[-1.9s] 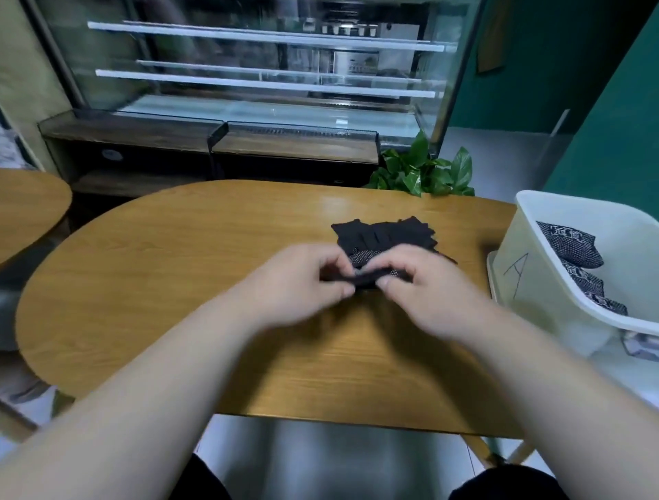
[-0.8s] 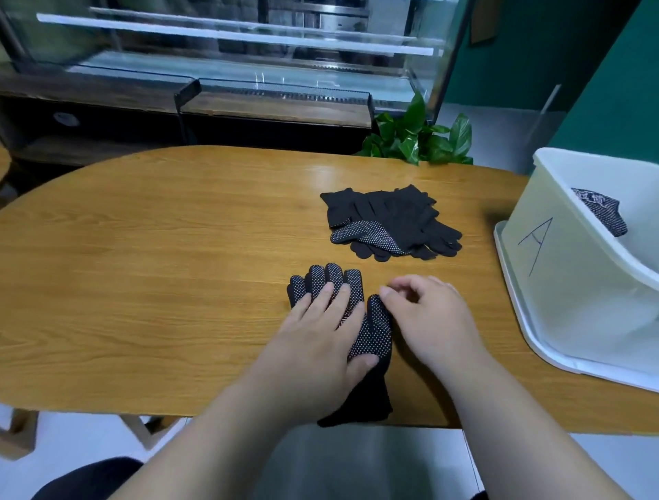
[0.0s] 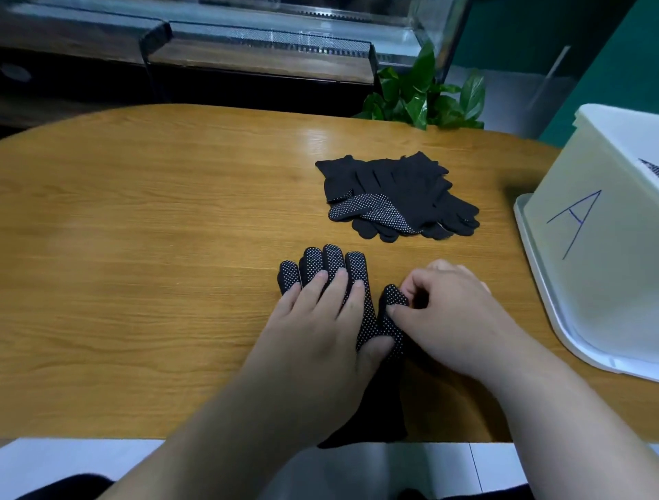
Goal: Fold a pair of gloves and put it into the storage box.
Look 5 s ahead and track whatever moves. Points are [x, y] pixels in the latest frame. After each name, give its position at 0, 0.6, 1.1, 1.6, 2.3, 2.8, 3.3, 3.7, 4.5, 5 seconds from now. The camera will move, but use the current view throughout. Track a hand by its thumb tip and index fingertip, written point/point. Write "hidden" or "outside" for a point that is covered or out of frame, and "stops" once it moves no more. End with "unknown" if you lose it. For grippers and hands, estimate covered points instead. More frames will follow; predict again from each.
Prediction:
pair of black dotted gloves: [371, 335] [369, 340] [370, 342] [362, 336] [347, 338] [339, 344] [336, 345] [335, 346] [347, 346] [346, 346]
left hand: [383, 336]/[352, 295] [388, 349]/[346, 285] [401, 362]/[357, 270] [378, 332]/[352, 260] [372, 354]/[328, 256] [329, 354]/[328, 261] [300, 283]/[313, 247] [289, 262]/[290, 243] [302, 269]/[288, 268] [295, 285]/[313, 245]
right hand: [386, 301]/[405, 311] [391, 291]/[403, 271] [388, 294]/[401, 308] [386, 310]/[402, 308] [372, 328]/[372, 322] [362, 336]/[353, 342] [361, 339]/[344, 341] [354, 331]/[336, 332] [354, 263]/[360, 257] [350, 269]/[342, 254]

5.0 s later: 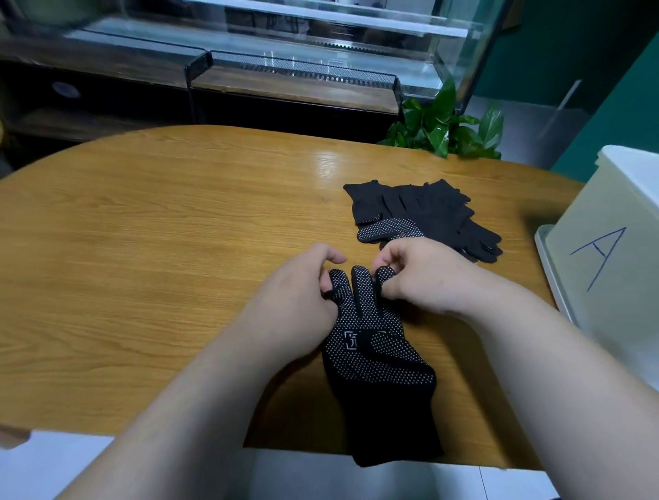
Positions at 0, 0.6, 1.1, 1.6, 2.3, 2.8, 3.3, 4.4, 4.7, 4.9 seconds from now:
pair of black dotted gloves: [376, 364] [378, 373] [378, 376] [377, 372] [380, 367] [379, 366] [380, 382] [382, 386] stops
left hand: [329, 302]/[348, 265] [348, 348]/[373, 336] [346, 340]/[369, 328] [325, 290]/[339, 283] [333, 284]/[327, 262] [340, 295]/[347, 281] [372, 338]/[367, 336] [366, 353]/[349, 330] [372, 368]/[354, 333] [375, 371]/[355, 335]
right hand: [380, 290]/[373, 275] [394, 349]/[390, 343] [401, 360]/[396, 365] [408, 282]/[406, 291] [357, 298]/[376, 296] [370, 303]/[370, 290] [400, 341]/[387, 330] [395, 355]/[398, 289] [396, 348]/[387, 301] [387, 367]/[380, 306]

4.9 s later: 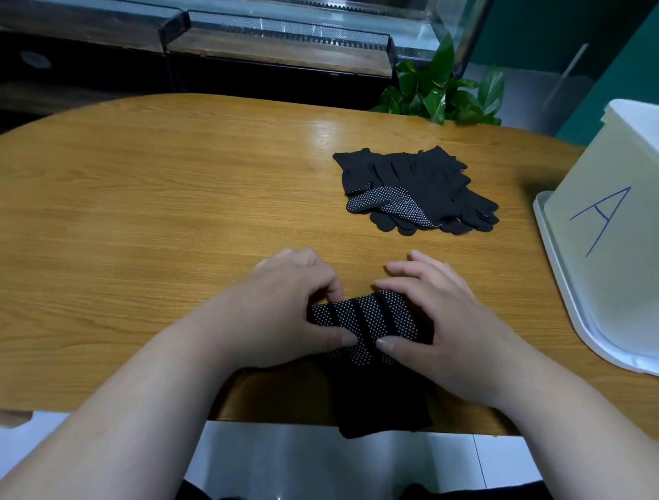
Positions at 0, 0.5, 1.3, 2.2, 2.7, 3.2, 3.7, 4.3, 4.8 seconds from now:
pair of black dotted gloves: [371, 359] [373, 355] [373, 353] [367, 352] [370, 361] [370, 332] [375, 341] [380, 366] [373, 384]
left hand: [361, 342]/[342, 307] [361, 335]/[349, 301] [385, 333]/[369, 307] [342, 377]/[364, 320] [365, 399]/[363, 338] [358, 353]/[354, 314] [384, 375]/[373, 331] [350, 327]/[355, 324] [343, 365]/[356, 340]
right hand: [375, 338]/[368, 277] [394, 311]/[388, 301] [387, 344]/[402, 333] [394, 345]/[392, 338] [413, 349]/[393, 352] [400, 362]/[393, 338] [402, 348]/[390, 312] [408, 333]/[400, 334] [397, 359]/[395, 349]

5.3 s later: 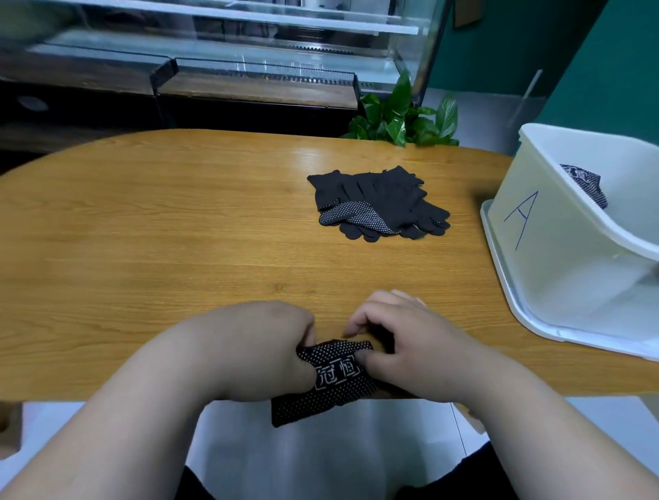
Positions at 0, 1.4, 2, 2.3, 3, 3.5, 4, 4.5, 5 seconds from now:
pair of black dotted gloves: [329, 379] [641, 175] [587, 180] [581, 183] [584, 177] stops
black dotted glove: [371, 207] [371, 207] [371, 207] [371, 207] [371, 207] [371, 207] [371, 207] [361, 214] [346, 221]
left hand: [311, 367]/[307, 351] [626, 141]/[641, 134] [579, 173]/[564, 173] [569, 188]/[557, 175] [573, 149]/[575, 162] [516, 183]/[513, 198] [345, 250]/[341, 259] [305, 234]/[303, 243] [307, 205]/[315, 220]
right hand: [352, 354]/[343, 337] outside [640, 179]/[631, 189] [623, 195]/[624, 196] outside/[653, 151] [605, 160]/[591, 158] [403, 238]/[395, 245] [349, 212]/[355, 198] [327, 168]/[340, 174]

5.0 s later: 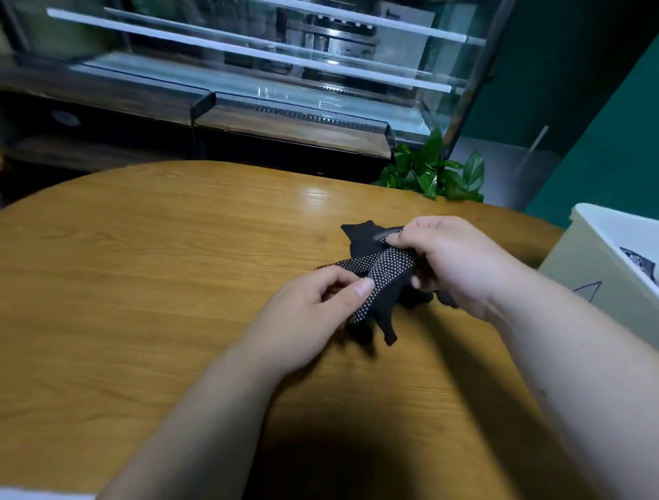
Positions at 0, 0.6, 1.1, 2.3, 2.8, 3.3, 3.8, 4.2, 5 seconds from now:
black dotted glove: [383, 280] [370, 290] [402, 250] [360, 379] [360, 379] [360, 379] [360, 379] [360, 379] hidden
black dotted glove: [364, 236] [364, 236] [364, 236] [364, 236] [376, 261] [384, 264] [380, 246] [364, 206] [366, 393]
left hand: [372, 284]/[369, 293] [361, 277]/[354, 290] [317, 251]/[328, 276] [337, 288]/[339, 306] [328, 275]/[326, 296] [320, 270]/[318, 290] [320, 263]/[320, 284] [305, 263]/[308, 281] [325, 325]/[314, 341]
right hand: [385, 237]/[403, 248] [369, 278]/[364, 273] [421, 205]/[429, 210] [362, 360]/[371, 364] [385, 240]/[384, 243] [366, 236]/[371, 217] [367, 200]/[368, 203] [391, 179]/[397, 170] [395, 440]/[384, 435]

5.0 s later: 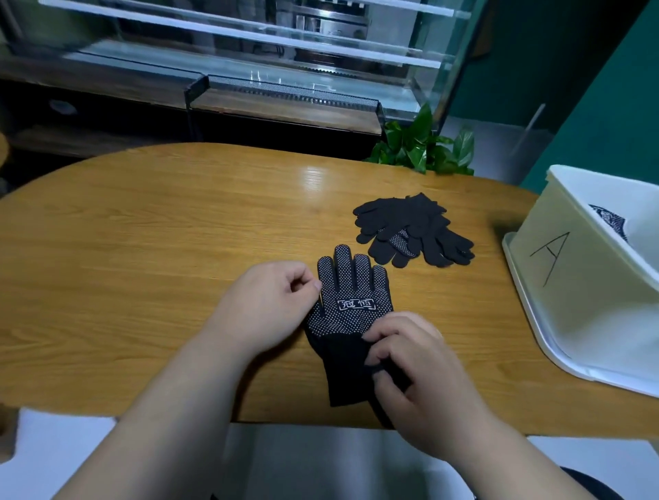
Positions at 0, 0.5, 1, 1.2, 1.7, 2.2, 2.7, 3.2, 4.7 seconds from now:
black dotted glove: hidden hidden hidden hidden hidden [471, 458] [435, 452] [442, 440] [383, 151]
black dotted glove: [351, 318] [350, 321] [363, 328] [370, 343] outside outside outside outside [394, 141]
left hand: [318, 278]/[309, 293] [322, 282]/[315, 297] [327, 318]/[339, 322] [292, 393]/[355, 360] [437, 467]/[427, 442] [486, 428]/[481, 404] [436, 344]/[438, 411] [423, 349]/[405, 375] [383, 93]/[389, 93]
right hand: [381, 370]/[371, 363] [384, 391]/[367, 384] [375, 419]/[366, 394] [375, 450]/[367, 406] [460, 438]/[477, 434] [497, 382]/[508, 393] [454, 349]/[469, 354] [464, 357]/[480, 367] [421, 111]/[428, 95]

